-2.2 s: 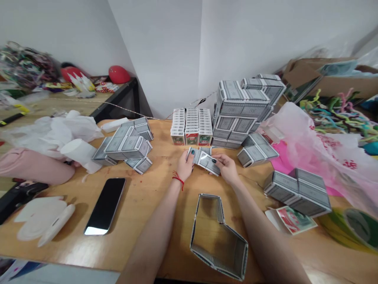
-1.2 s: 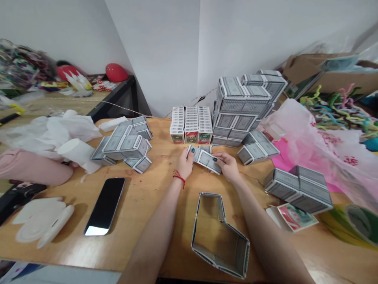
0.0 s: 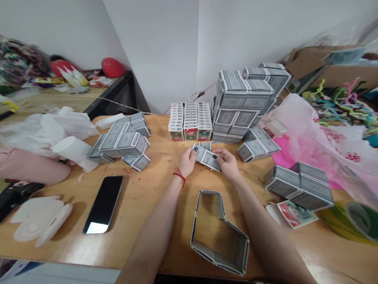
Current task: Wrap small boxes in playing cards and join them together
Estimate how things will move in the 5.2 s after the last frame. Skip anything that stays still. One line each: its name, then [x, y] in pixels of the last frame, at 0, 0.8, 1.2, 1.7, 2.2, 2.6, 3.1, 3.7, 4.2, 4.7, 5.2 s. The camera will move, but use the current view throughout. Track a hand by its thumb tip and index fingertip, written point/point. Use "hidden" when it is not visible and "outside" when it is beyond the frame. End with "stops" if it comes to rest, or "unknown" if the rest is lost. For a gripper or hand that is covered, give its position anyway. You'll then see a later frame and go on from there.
grey-backed folded playing cards: [207, 158] [209, 158] [209, 157] [209, 159] [204, 157] [199, 158] [196, 161] [198, 161] [200, 159] [201, 158] [208, 154]
left hand: [196, 151]/[198, 149] [201, 153]/[201, 153] [203, 152]/[204, 154] [203, 153]/[205, 154] [193, 148]/[193, 147] [187, 145]/[191, 145] [184, 147]/[184, 150] [185, 146]/[187, 151] [187, 147]/[190, 151] [185, 144]/[190, 145] [203, 151]/[205, 145]
right hand: [214, 157]/[213, 154] [214, 156]/[214, 154] [216, 156]/[215, 154] [216, 156]/[214, 155] [204, 165]/[207, 151] [200, 167]/[203, 154] [196, 170]/[199, 157] [198, 169]/[201, 156] [199, 170]/[202, 154] [202, 163]/[210, 148] [211, 157]/[213, 153]

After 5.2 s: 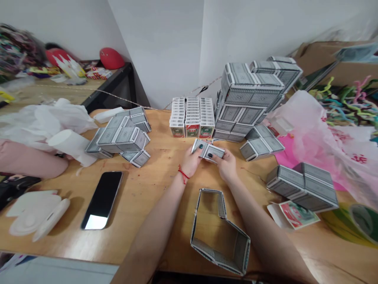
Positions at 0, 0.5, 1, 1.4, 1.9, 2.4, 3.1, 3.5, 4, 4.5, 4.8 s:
grey-backed folded playing cards: [210, 151] [206, 155] [201, 154] [207, 150] [209, 151] [207, 153] [207, 155] stops
left hand: [205, 148]/[207, 142] [198, 144]/[201, 144] [181, 140]/[191, 143] [187, 139]/[191, 138] [198, 145]/[197, 146] [194, 144]/[194, 148] [195, 145]/[195, 148] [197, 146]/[196, 147] [197, 147]/[198, 149] stops
right hand: [212, 155]/[215, 151] [208, 158]/[210, 153] [206, 159]/[207, 153] [214, 155]/[216, 151] [216, 153]/[219, 150] [213, 155]/[216, 150] [213, 157]/[214, 149] stops

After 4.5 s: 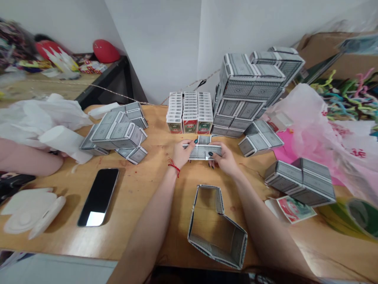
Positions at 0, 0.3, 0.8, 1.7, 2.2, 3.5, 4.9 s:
left hand: [195, 142]/[196, 146] [196, 142]/[197, 146] [198, 143]/[198, 147] [198, 143]/[197, 147] [205, 150]/[202, 143] [203, 145]/[202, 149] [176, 137]/[174, 131]
right hand: [210, 153]/[210, 147] [210, 153]/[210, 147] [209, 154]/[210, 147] [208, 154]/[209, 147] [204, 156]/[211, 145] [213, 145]/[214, 158] [220, 145]/[217, 144]

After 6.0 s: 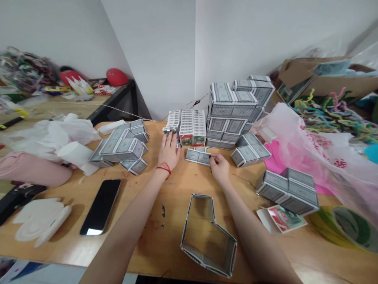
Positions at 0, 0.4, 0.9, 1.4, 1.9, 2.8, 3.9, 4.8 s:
red and green card box: hidden hidden hidden hidden hidden hidden [175, 120] [201, 163]
red and green card box: hidden hidden hidden hidden [172, 136] [172, 136] [172, 136] [173, 145]
red and green card box: [172, 142] [174, 141] [174, 145] [174, 150] [174, 154] stops
left hand: [180, 148]/[177, 134] [179, 146]/[175, 131] [183, 133]/[180, 123] [178, 128]/[172, 123] [169, 128]/[168, 126] [166, 130]/[169, 127] [164, 125]/[168, 121] [166, 140]/[171, 135]

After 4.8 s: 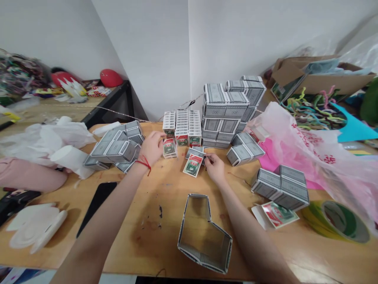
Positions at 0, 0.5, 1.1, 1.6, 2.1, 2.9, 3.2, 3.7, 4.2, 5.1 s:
red and green card box: [169, 146] [178, 149] [191, 155] [189, 169] stops
red and green card box: [170, 155] [170, 155] [170, 152] [170, 149] [165, 147] [165, 135] [163, 139] [165, 136] [166, 138] [167, 148]

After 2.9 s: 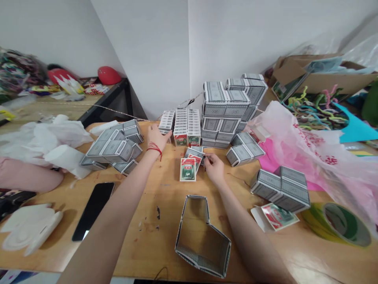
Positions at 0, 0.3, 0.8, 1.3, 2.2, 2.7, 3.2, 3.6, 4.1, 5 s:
red and green card box: [164, 134] [162, 138] [163, 135] [165, 138] [166, 148] [165, 146] [165, 150] [167, 150] [168, 147] [167, 145]
left hand: [170, 133]/[160, 126] [168, 142]/[159, 133] [164, 135]/[157, 129] [166, 143]/[163, 139] [164, 156]/[163, 156] [158, 142]/[162, 139] [174, 145]/[167, 142] [175, 144]/[167, 142] [170, 142]/[163, 136] [170, 147]/[169, 145]

